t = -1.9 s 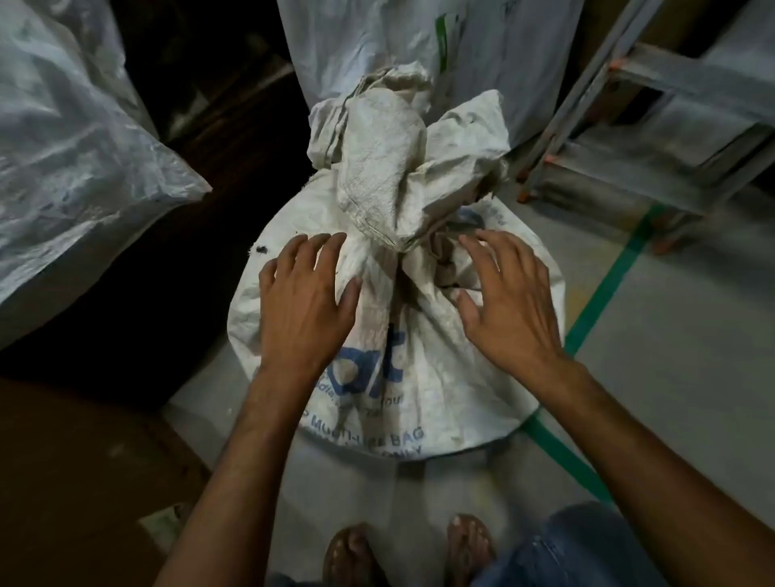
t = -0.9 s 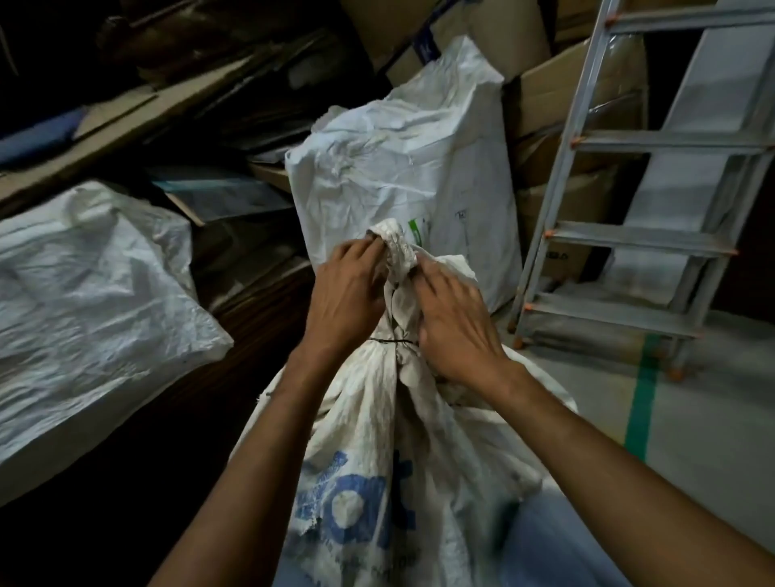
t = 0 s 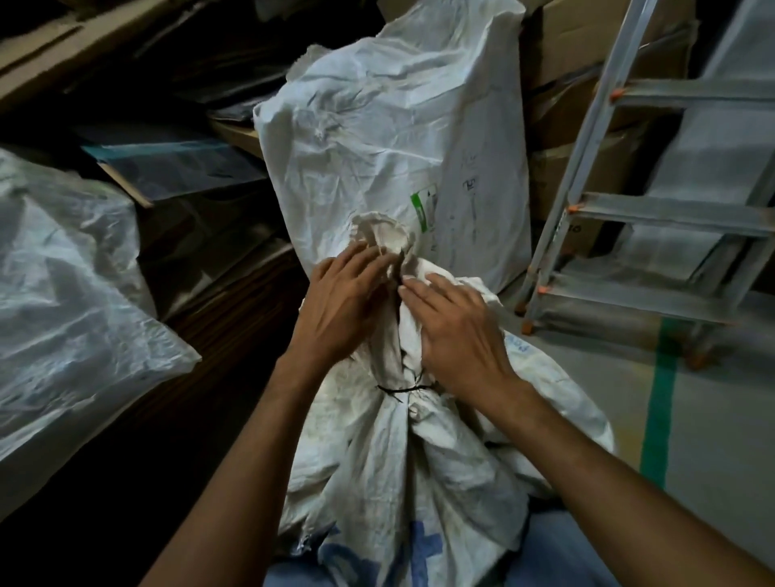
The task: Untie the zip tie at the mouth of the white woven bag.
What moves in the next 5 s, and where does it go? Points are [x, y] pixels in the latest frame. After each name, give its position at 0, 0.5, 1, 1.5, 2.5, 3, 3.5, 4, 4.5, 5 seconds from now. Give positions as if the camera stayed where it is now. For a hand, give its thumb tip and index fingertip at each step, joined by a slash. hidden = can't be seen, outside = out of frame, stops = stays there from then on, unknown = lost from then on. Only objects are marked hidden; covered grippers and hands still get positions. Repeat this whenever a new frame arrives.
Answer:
white woven bag with blue print: [406, 436] [405, 443] [403, 474] [410, 501] [397, 506] [411, 499] stops
black zip tie: [404, 389] [404, 389] [402, 417] [401, 420] [400, 416] [411, 421] [413, 417] [421, 418] [430, 424] [432, 426]
left hand: [385, 288]/[390, 256] [398, 350]/[387, 312] [378, 391]/[378, 374] [401, 409]/[381, 391] [400, 389]/[397, 380] [410, 394]/[409, 385] [402, 392]/[404, 378] [412, 394]/[415, 382] [419, 397]/[418, 386] [423, 395]/[421, 388]
right hand: [423, 317]/[406, 286] [434, 329]/[423, 294] [415, 406]/[416, 394] [409, 418]/[411, 381] [411, 380]/[425, 421] [420, 397]/[423, 385] [431, 391]/[430, 381] [433, 397]/[437, 391] [441, 396]/[440, 396] [438, 385]/[433, 392]

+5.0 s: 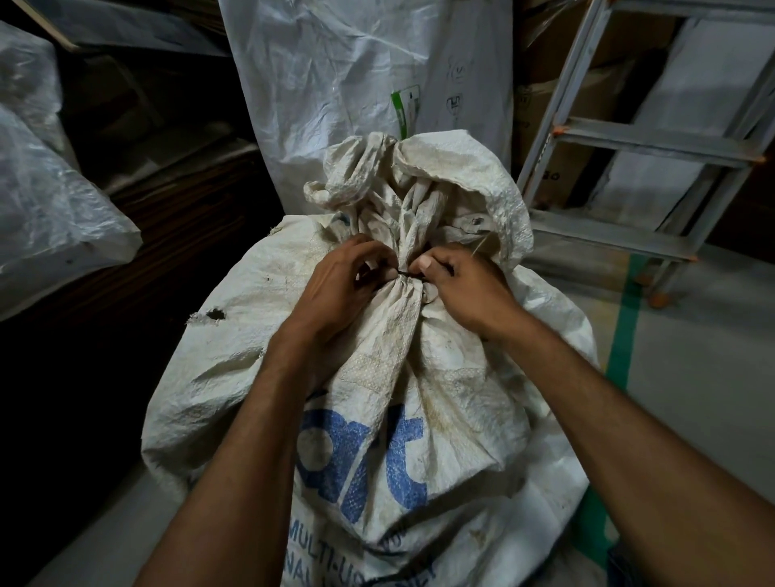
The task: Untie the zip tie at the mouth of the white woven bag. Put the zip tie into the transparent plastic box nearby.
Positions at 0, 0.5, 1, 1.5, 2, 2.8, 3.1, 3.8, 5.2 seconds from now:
black zip tie: [408, 274] [397, 269] [394, 258] [436, 261] [437, 217] [443, 36] hidden hidden hidden
left hand: [397, 272]/[396, 266] [393, 266]/[390, 267] [374, 260]/[373, 264] [404, 259]/[389, 245] [362, 237]/[359, 220] [273, 43]/[273, 23] unknown
right hand: [415, 256]/[409, 269] [401, 271]/[408, 270] [416, 274]/[419, 269] [445, 246]/[443, 246] [449, 184]/[449, 179] outside unknown

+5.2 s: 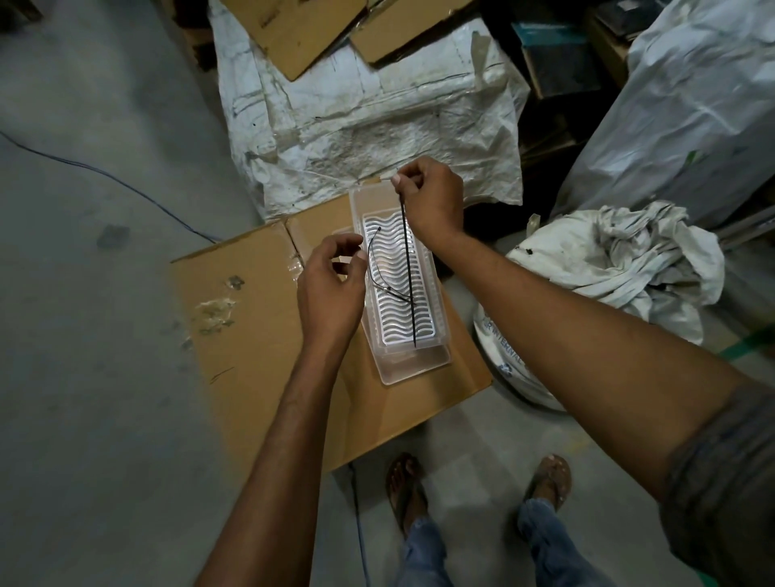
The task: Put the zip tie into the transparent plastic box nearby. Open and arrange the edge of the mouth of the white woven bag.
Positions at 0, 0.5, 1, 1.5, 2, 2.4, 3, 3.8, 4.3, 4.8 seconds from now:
white woven bag with blue print: [605, 290] [605, 290] [605, 290] [605, 290] [605, 290] [605, 290] [605, 290] [605, 290] [631, 295] [663, 287]
black zip tie: [409, 272] [405, 257] [411, 259] stops
left hand: [360, 251]/[363, 240] [362, 254]/[365, 242] [372, 256]/[374, 244] [515, 279]/[509, 256] [688, 298]/[676, 276] [661, 301]/[658, 279] [636, 281]/[632, 269] [698, 248]/[697, 234] [688, 258]/[693, 252] [731, 236]/[679, 234]
right hand: [396, 180]/[398, 186] [401, 195]/[401, 190] [440, 218]/[439, 219] [603, 302]/[614, 277] [741, 331]/[754, 305] [698, 322]/[712, 299] [679, 297]/[681, 289] [727, 267]/[740, 259] [707, 277]/[721, 265] [750, 305]/[729, 298]

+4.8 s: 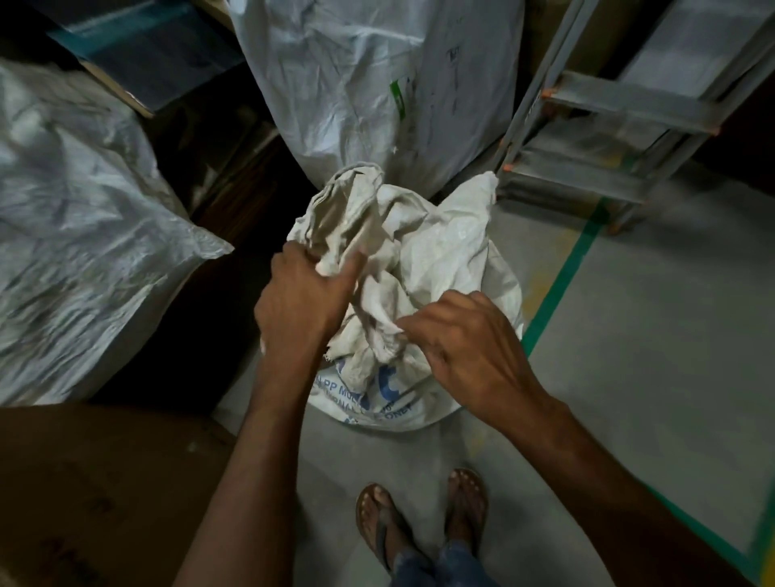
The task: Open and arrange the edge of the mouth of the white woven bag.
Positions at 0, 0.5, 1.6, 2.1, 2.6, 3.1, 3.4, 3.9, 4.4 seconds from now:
white woven bag with blue print: [394, 297] [387, 312] [372, 336] [364, 386] [363, 387] [372, 385] [371, 372] [357, 369] [354, 362]
left hand: [361, 243]/[322, 256] [318, 309]/[307, 317] [124, 380]/[111, 420] [121, 546]/[95, 534] [118, 435]/[154, 456] [223, 347]/[176, 293] [206, 320]/[208, 291] [286, 300]/[265, 273] [274, 256]/[272, 274]
right hand: [421, 338]/[401, 335] [401, 369]/[409, 350] outside outside [285, 377]/[260, 320] [276, 277]/[261, 237] [306, 330]/[274, 267] [287, 276]/[320, 268] [330, 277]/[322, 236]

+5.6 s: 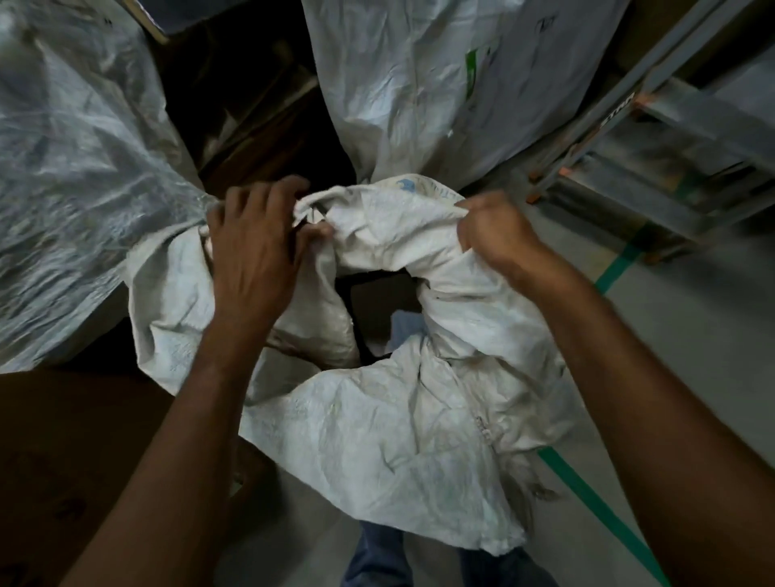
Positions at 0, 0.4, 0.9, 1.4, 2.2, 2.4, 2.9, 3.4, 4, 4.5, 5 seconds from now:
white woven bag with blue print: [375, 369] [389, 342] [399, 329] [392, 314] [401, 313] [412, 311] [439, 332] [419, 388] [436, 378] [476, 390] [453, 399]
left hand: [346, 228]/[313, 190] [389, 204]/[378, 194] [388, 184]/[374, 140] [427, 190]/[408, 185] [478, 394]/[428, 309] [467, 380]/[441, 357] [463, 386]/[444, 344] [418, 426]/[435, 405] [402, 410]/[414, 381] [426, 422]/[420, 406] [372, 419]/[425, 407]
right hand: [457, 231]/[461, 238] [430, 253]/[464, 200] [485, 223]/[462, 217] [411, 267]/[486, 223] [510, 266]/[499, 255] [508, 263]/[525, 246] [514, 333]/[505, 315] [497, 433]/[456, 380] [557, 440]/[559, 400] [543, 429]/[542, 427] [467, 537]/[473, 451]

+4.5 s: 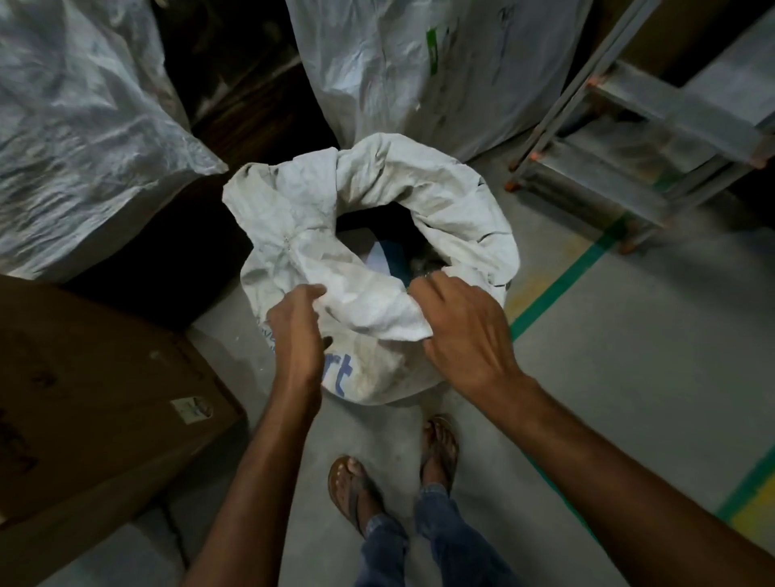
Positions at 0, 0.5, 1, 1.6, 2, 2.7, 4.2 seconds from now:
white woven bag with blue print: [375, 266] [356, 274] [362, 281] [329, 262] [360, 272] [359, 272] [326, 278]
left hand: [324, 281]/[334, 288] [283, 281]/[331, 277] [322, 344]/[315, 239] [305, 270]/[325, 238] [308, 350]/[356, 282] [302, 352]/[318, 313] [252, 295]/[261, 275]
right hand: [437, 311]/[426, 296] [346, 371]/[367, 316] [390, 365]/[380, 337] [356, 311]/[372, 265] [429, 336]/[412, 330] [386, 340]/[379, 318] [261, 337]/[304, 300]

